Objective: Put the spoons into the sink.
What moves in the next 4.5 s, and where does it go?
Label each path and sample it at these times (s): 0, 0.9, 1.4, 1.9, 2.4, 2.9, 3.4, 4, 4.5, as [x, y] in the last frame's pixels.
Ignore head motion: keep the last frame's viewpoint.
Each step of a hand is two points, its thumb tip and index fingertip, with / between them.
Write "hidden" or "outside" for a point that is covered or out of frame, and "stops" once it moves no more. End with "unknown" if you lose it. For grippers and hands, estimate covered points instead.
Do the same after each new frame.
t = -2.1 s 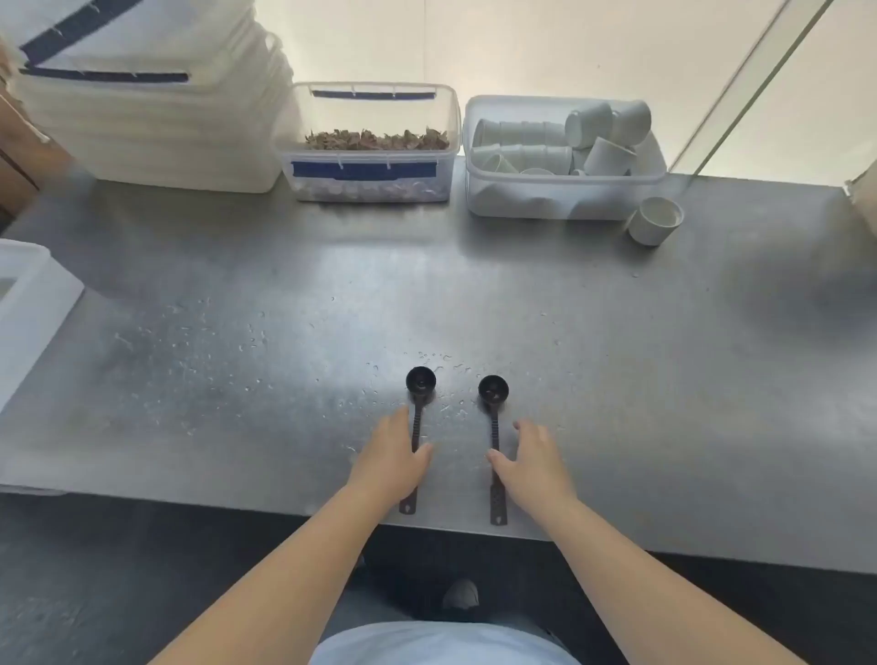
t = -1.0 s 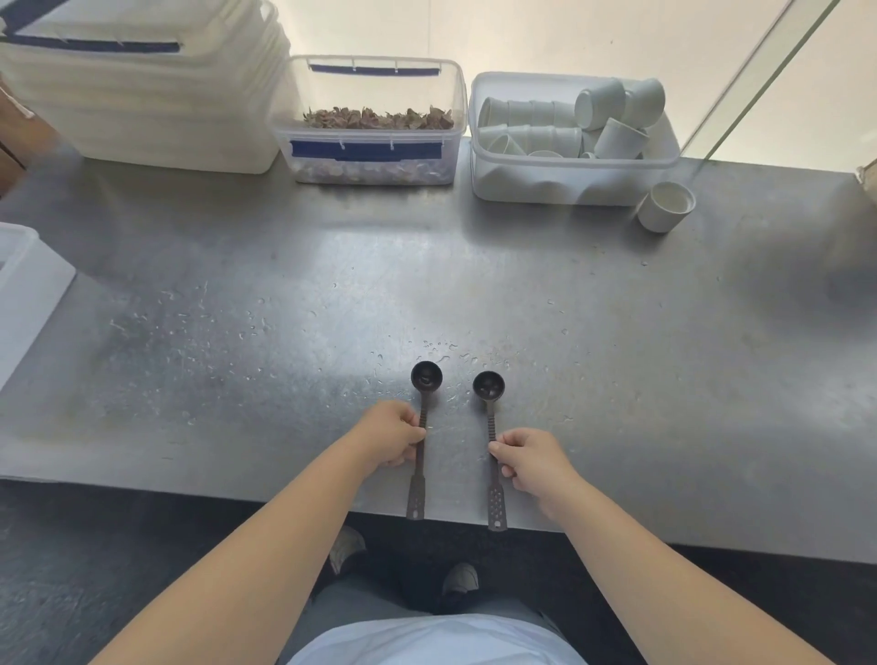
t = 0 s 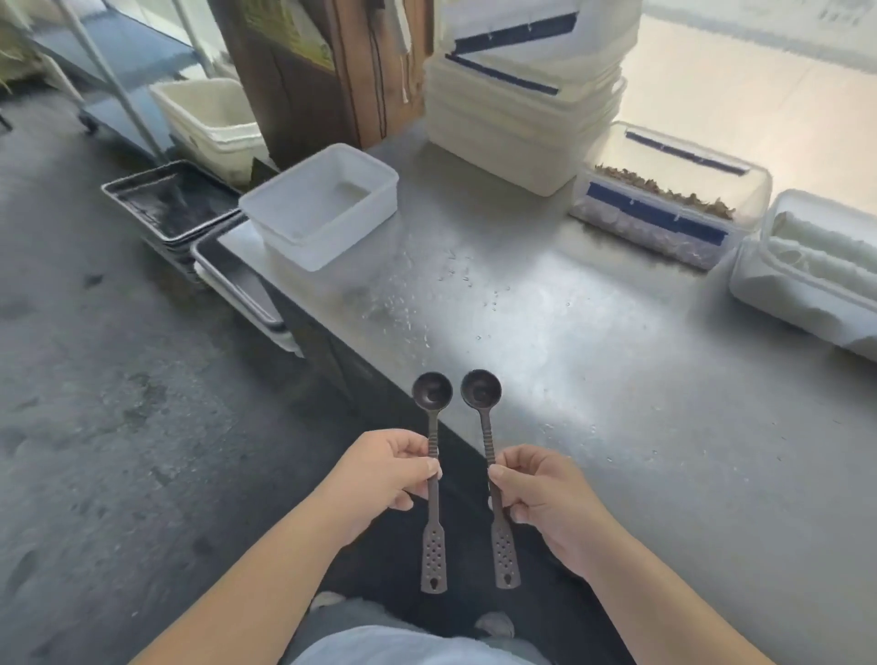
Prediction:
dark brown long-handled spoon: [433, 481] outside outside outside hidden hidden hidden outside outside
dark brown long-handled spoon: [491, 477] outside outside outside hidden hidden outside outside outside
left hand: [433, 464]/[439, 462] outside outside outside outside unknown
right hand: [487, 470]/[488, 482] outside outside outside outside unknown

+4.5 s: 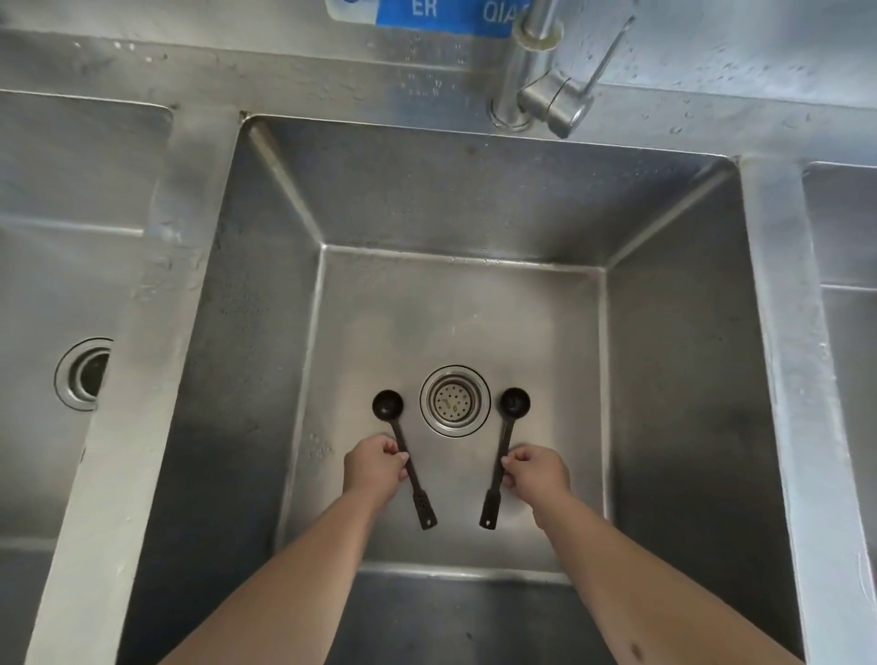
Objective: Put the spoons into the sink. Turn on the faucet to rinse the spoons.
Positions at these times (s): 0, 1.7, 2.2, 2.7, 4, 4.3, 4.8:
dark brown long-handled spoon: [500, 458] [516, 465] [516, 465] [516, 465] [519, 489] [543, 533] [597, 548]
steel faucet lever: [602, 67] hidden hidden [603, 86] stops
left hand: [401, 461]/[403, 464] [557, 40]/[551, 25] [555, 43]/[561, 14] [523, 169]/[489, 159] [497, 448]/[509, 441] [516, 442]/[528, 407] [533, 425]/[552, 394]

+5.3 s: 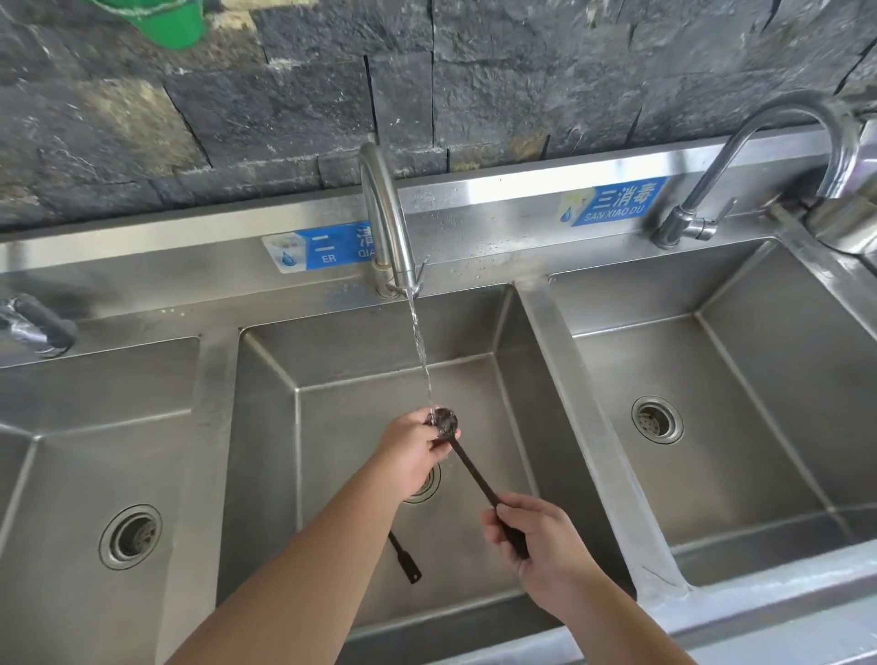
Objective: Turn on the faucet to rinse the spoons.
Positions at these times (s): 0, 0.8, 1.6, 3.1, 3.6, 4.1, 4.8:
dark brown long-handled spoon: [481, 481] [438, 432] [394, 352] [452, 443] [419, 395] [390, 342] [470, 460]
left hand: [438, 435]/[449, 415] [429, 417]/[438, 405] [402, 364]/[405, 350] [418, 395]/[417, 370] [415, 394]/[425, 378] [398, 357]/[398, 335] [449, 431]/[446, 424]
right hand: [495, 516]/[490, 506] [448, 466]/[441, 454] [409, 384]/[400, 373] [466, 500]/[463, 470] [434, 446]/[432, 419] [411, 392]/[410, 368] [497, 502]/[488, 488]

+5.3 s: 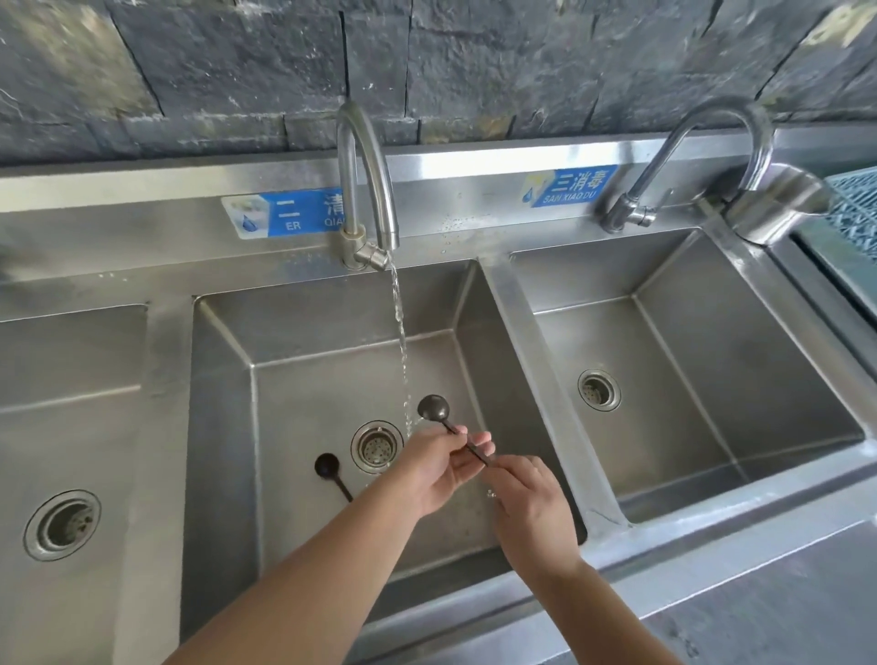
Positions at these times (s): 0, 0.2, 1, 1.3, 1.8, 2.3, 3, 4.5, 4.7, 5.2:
dark brown long-handled spoon: [345, 491] [345, 491] [345, 491] [345, 491] [345, 491] [345, 491] [349, 498] [442, 460] [441, 453] [421, 418]
dark brown long-handled spoon: [476, 451] [493, 421] [614, 411] [586, 433] [586, 418] stops
left hand: [466, 437]/[471, 432] [482, 413]/[490, 403] [613, 413]/[607, 408] [581, 436]/[579, 428] [606, 401]/[589, 385] [479, 418]/[448, 390] [341, 490]/[343, 490] [418, 412]/[414, 406] [412, 407]/[410, 402] [408, 389]/[418, 384]
right hand: [515, 498]/[488, 476] [517, 468]/[504, 447] [609, 428]/[613, 427] [585, 445]/[582, 450] [613, 423]/[602, 426] [480, 429]/[476, 381] [351, 494]/[352, 496] [441, 463]/[428, 453] [448, 459]/[432, 445] [432, 442]/[411, 415]

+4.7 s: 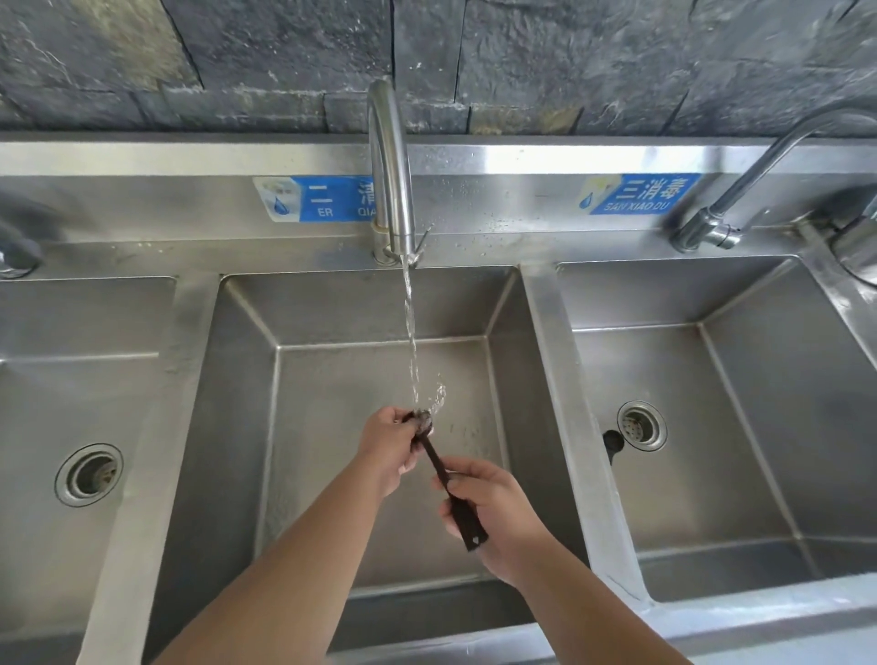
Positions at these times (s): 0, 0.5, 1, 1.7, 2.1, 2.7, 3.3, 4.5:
dark brown long-handled spoon: [444, 479] [426, 437] [406, 376] [400, 333] [414, 398] [428, 465] [398, 341] [452, 473]
left hand: [421, 422]/[420, 417] [417, 404]/[429, 400] [403, 380]/[417, 370] [399, 346]/[414, 329] [428, 404]/[435, 409] [412, 414]/[413, 393] [403, 358]/[409, 344] [455, 477]/[463, 470]
right hand: [446, 492]/[432, 472] [431, 470]/[411, 437] [409, 408]/[393, 373] [404, 363]/[388, 330] [422, 454]/[418, 413] [436, 509]/[424, 479] [406, 397]/[401, 378] [454, 524]/[452, 496]

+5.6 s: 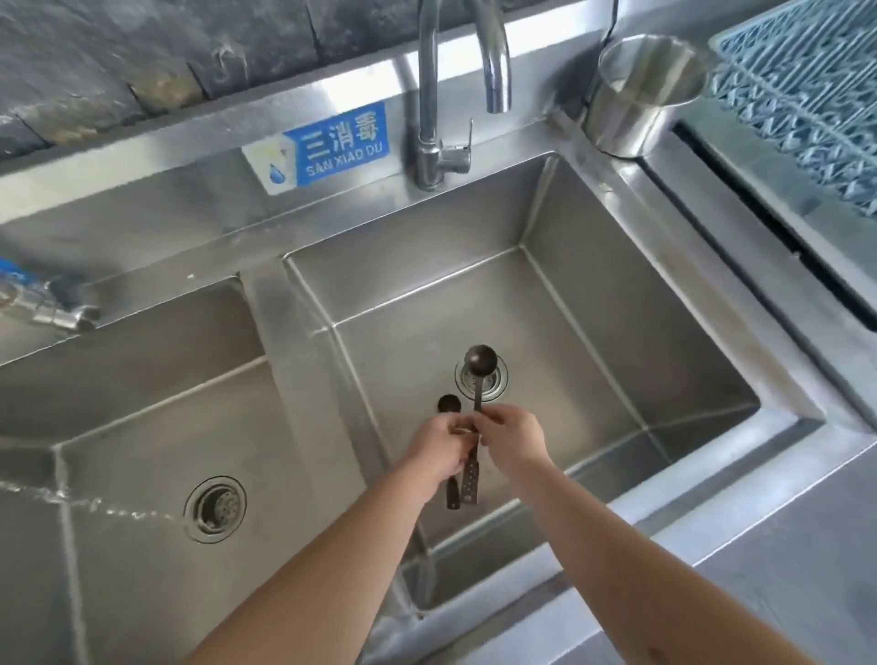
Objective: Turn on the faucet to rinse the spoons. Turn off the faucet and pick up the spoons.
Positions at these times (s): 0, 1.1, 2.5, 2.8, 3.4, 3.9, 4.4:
dark brown long-handled spoon: [476, 424] [485, 440] stops
steel faucet lever: [85, 314] [85, 314] [85, 314] [85, 314] [57, 315] [31, 316] [31, 316]
left hand: [471, 440]/[482, 432] [472, 435]/[469, 439] outside [21, 382]/outside [18, 367]/[10, 287] [23, 440]/[15, 383] [71, 610]/[51, 530]
right hand: [474, 417]/[469, 432] [491, 431]/[494, 440] outside/[18, 428] [34, 370]/[56, 345] unknown

